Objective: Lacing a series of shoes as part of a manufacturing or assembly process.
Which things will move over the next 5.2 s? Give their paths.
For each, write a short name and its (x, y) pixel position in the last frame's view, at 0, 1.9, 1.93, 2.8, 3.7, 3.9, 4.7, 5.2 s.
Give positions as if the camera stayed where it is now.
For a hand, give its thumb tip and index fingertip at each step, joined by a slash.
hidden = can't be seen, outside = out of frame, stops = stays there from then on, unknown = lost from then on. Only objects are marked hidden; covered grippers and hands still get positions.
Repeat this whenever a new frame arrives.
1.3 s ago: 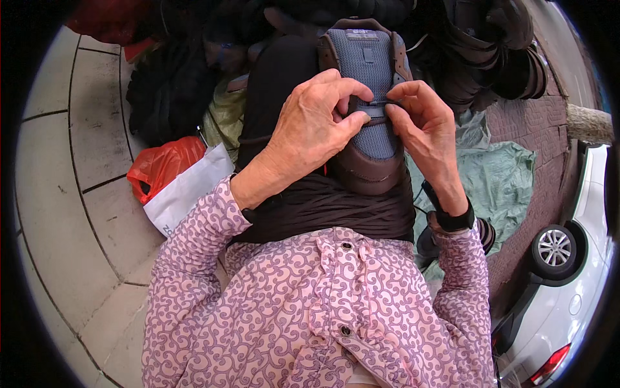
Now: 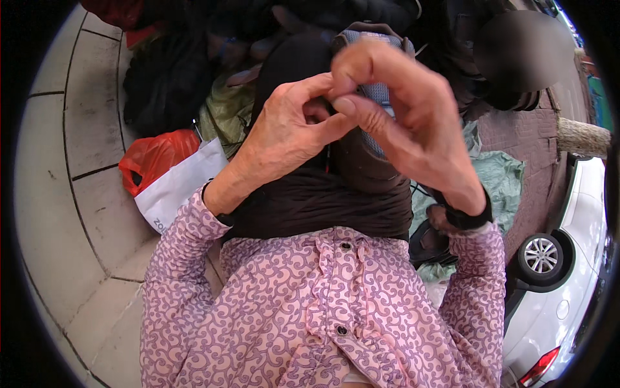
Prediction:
dark brown shoelace: (327, 103) (509, 114) (508, 111) (487, 74) (522, 98) (517, 82) (500, 69) (535, 77)
left hand: (354, 111)/(356, 96) (434, 103)/(424, 105) (432, 100)/(422, 103) (307, 45)/(312, 56) (511, 99)/(506, 97) (482, 87)/(474, 91) (431, 80)/(425, 86) (516, 56)/(519, 59)
right hand: (345, 108)/(343, 96) (562, 130)/(557, 123) (562, 131)/(557, 124) (568, 122)/(564, 113) (538, 84)/(533, 86) (546, 75)/(537, 65) (556, 65)/(547, 58) (568, 67)/(559, 55)

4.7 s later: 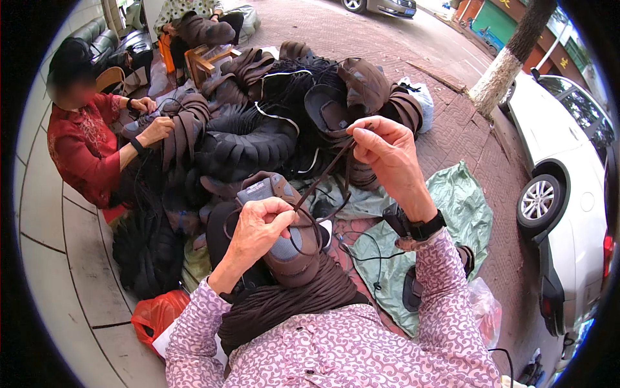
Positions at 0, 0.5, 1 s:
dark brown shoelace: (325, 175) (334, 169) (313, 189)
left hand: (292, 214)/(294, 217) (312, 172)/(331, 156) (281, 239)/(285, 255)
right hand: (357, 129)/(350, 129) (348, 136)/(339, 134) (367, 115)/(354, 111)

